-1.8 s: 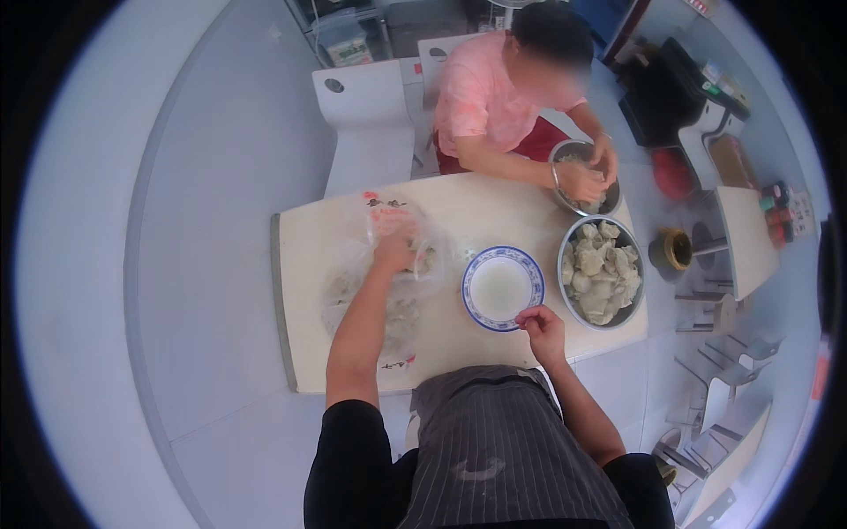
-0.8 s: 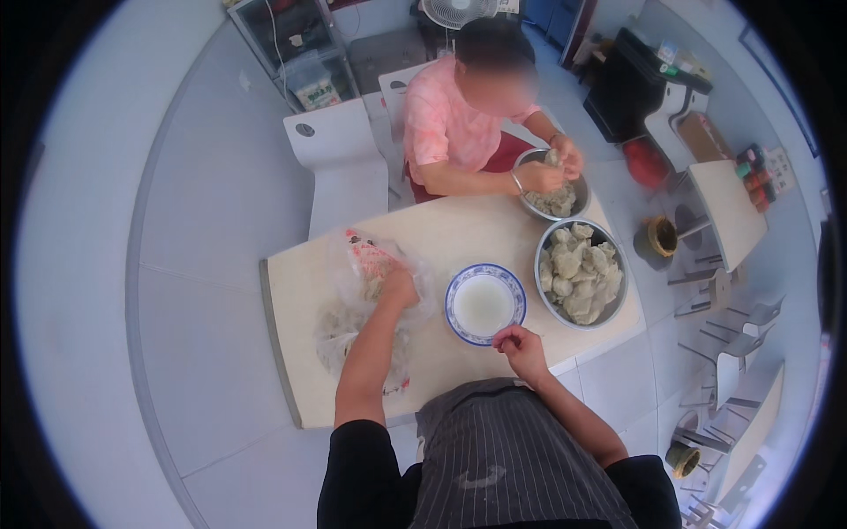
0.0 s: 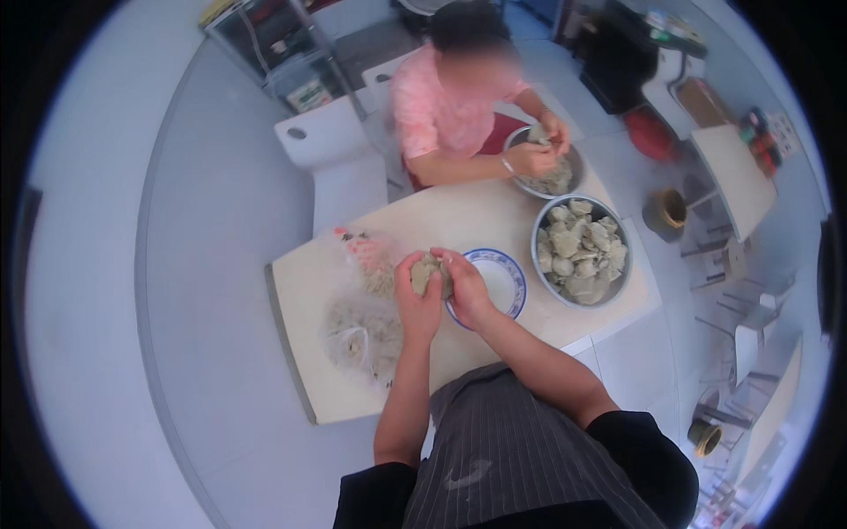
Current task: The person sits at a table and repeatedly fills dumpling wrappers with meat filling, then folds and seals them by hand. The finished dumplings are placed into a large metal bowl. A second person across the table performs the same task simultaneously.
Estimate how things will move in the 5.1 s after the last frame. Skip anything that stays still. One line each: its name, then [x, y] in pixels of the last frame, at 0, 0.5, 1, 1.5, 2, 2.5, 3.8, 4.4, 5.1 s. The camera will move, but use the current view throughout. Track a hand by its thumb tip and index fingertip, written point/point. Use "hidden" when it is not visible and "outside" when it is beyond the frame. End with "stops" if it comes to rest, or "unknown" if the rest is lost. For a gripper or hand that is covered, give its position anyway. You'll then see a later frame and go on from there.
handful of pale grey-green food pieces: [427, 275] [472, 273] hidden hidden hidden [477, 275] [488, 306] hidden hidden
left hand: [436, 276]/[419, 257] [490, 264]/[481, 263] [505, 277]/[493, 278] [512, 287]/[504, 286] [509, 290]/[499, 286] [495, 277]/[483, 277] [504, 305]/[497, 290] [504, 311]/[495, 306] [496, 278]/[490, 283]
right hand: [443, 258]/[433, 251] [487, 260]/[475, 260] [488, 274]/[482, 273] [487, 281]/[472, 283] [484, 278]/[476, 280] [481, 276]/[476, 280] [495, 272]/[473, 277] [475, 280]/[462, 290] [462, 284]/[453, 284]

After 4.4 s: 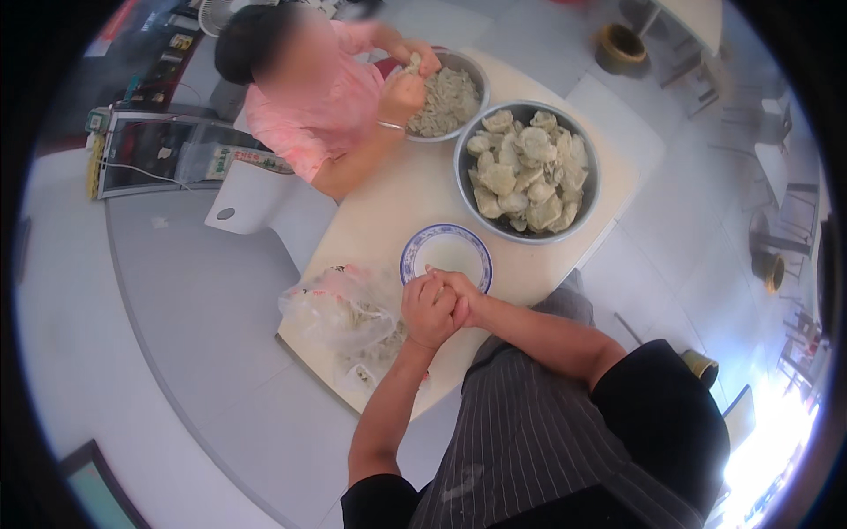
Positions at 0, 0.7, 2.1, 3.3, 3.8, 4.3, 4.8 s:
left hand: [464, 294]/[451, 296] [437, 267]/[436, 272] [431, 263]/[428, 264] [434, 261]/[431, 274] stops
right hand: [429, 266]/[421, 284] [418, 278]/[409, 283] [421, 248]/[408, 265] [423, 268]/[417, 274] [423, 266]/[411, 274] [422, 267]/[415, 274] [421, 266]/[408, 275]

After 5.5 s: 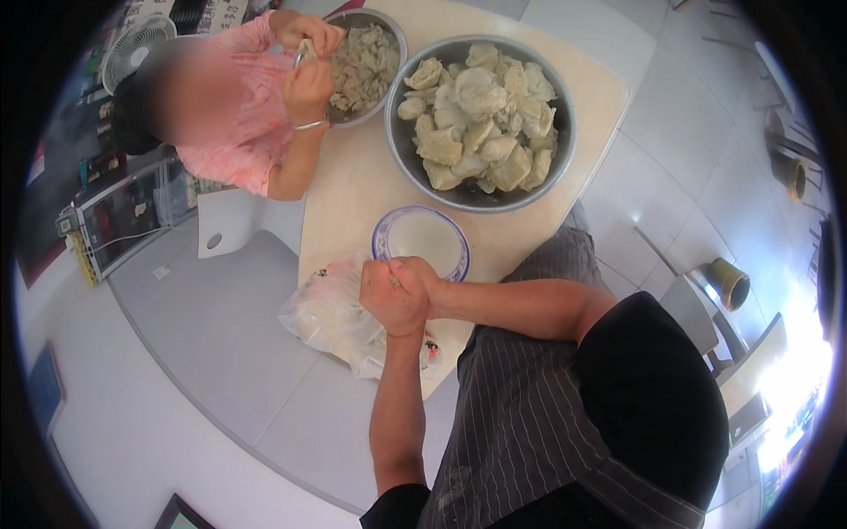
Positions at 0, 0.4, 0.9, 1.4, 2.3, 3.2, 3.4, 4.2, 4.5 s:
clear plastic bag with red print: [326, 300] [326, 300] [326, 300] [326, 300] [326, 300] [335, 299] [331, 297] [344, 303] [345, 303]
handful of pale grey-green food pieces: [396, 282] [395, 286] [395, 265] [453, 118] hidden hidden hidden hidden hidden
left hand: [396, 261]/[394, 275] [396, 269]/[395, 285] [392, 244]/[397, 252] [443, 125]/[430, 112] [352, 293]/[353, 288] [379, 258]/[371, 248] [382, 260]/[381, 252] [383, 277]/[360, 270] [377, 277]/[359, 270]
right hand: [387, 262]/[379, 275] [387, 270]/[381, 280] [400, 235]/[392, 246] [453, 58]/[448, 56] [388, 247]/[374, 249] [367, 281]/[316, 265] [367, 286]/[317, 270] stops

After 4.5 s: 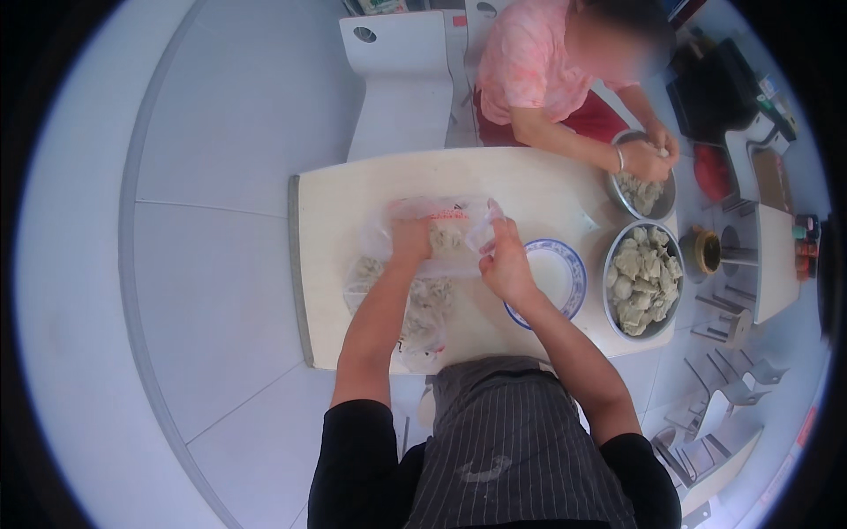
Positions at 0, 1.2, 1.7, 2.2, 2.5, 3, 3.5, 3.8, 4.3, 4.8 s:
clear plastic bag with red print: [443, 234] [444, 218] [444, 218] [444, 218] [432, 221] [428, 224] [428, 222] [429, 224] [440, 222] [446, 223]
handful of pale grey-green food pieces: hidden [412, 230] [430, 223] [438, 224] [450, 225] [460, 225] [460, 236] [460, 241] [475, 230] [476, 234]
left hand: [428, 242]/[422, 220] [429, 236]/[425, 218] [426, 239]/[426, 205] [414, 221]/[425, 208] [407, 214]/[413, 212] [400, 217]/[407, 216] [405, 209]/[403, 208] [411, 207]/[412, 204] [420, 212]/[425, 203] [428, 227]/[435, 221]
right hand: [494, 256]/[495, 203] [431, 203]/[410, 203] [446, 202]/[430, 202] [453, 201]/[437, 200] [463, 206]/[448, 202] [475, 205]/[459, 203] [474, 214]/[458, 214] [474, 217]/[458, 217] [489, 209]/[473, 207] [490, 212]/[476, 209]

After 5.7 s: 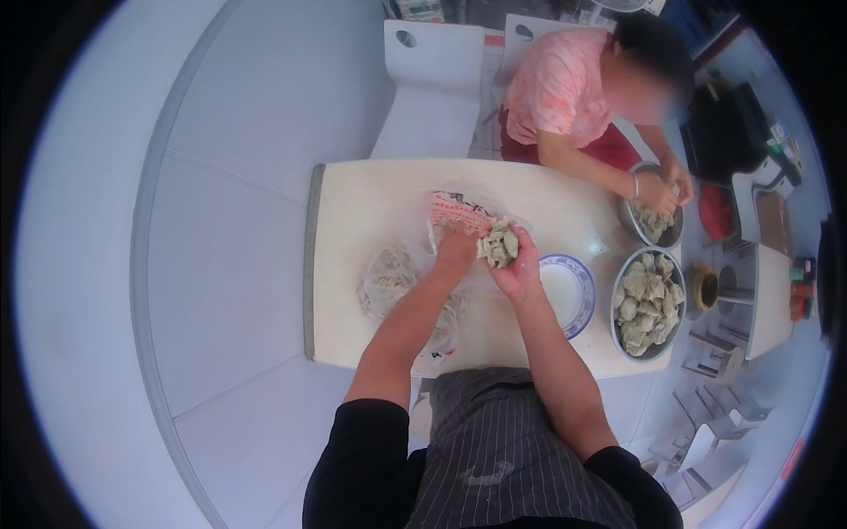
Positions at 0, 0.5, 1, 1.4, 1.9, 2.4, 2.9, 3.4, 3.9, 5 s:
handful of pale grey-green food pieces: [498, 245] [503, 248] [498, 247] [481, 249] [487, 248] [486, 249] hidden hidden hidden hidden
left hand: [468, 246]/[472, 233] [444, 219]/[448, 215] [446, 220]/[439, 209] [477, 244]/[487, 227] [486, 258]/[495, 235] [506, 260]/[507, 240] [560, 311]/[562, 306] [573, 323]/[569, 315] [560, 308]/[555, 303] [572, 292]/[563, 293]
right hand: [513, 224]/[497, 220] [519, 226]/[505, 223] [512, 227]/[501, 223] [484, 226]/[467, 221] [496, 224]/[485, 217] [493, 223]/[478, 220] [551, 272]/[537, 271] [553, 286]/[544, 285] [522, 283]/[515, 278] [537, 274]/[529, 271]

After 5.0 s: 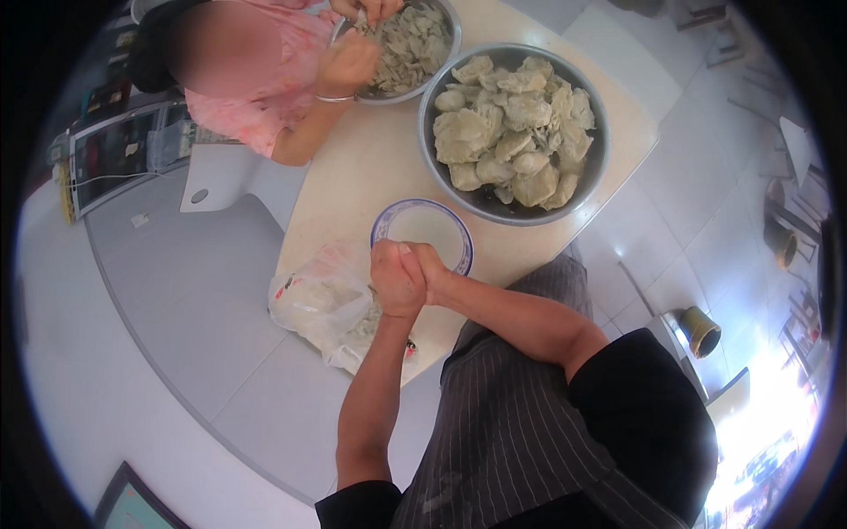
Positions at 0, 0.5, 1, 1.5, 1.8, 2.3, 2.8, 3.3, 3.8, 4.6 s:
left hand: [406, 248]/[404, 254] [418, 275]/[411, 271] [427, 297]/[417, 292] [429, 285]/[417, 287] [427, 283]/[414, 284] [423, 283]/[407, 282] [418, 284]/[398, 283] [382, 301]/[365, 293] [383, 323]/[366, 321] [447, 240]/[437, 231]
right hand: [392, 244]/[382, 254] [398, 234]/[377, 263] [399, 238]/[374, 280] [387, 254]/[382, 268] [383, 251]/[378, 264] [377, 245]/[370, 263] [375, 235]/[366, 256] [334, 236]/[325, 264] [345, 243]/[341, 270] [416, 179]/[402, 201]

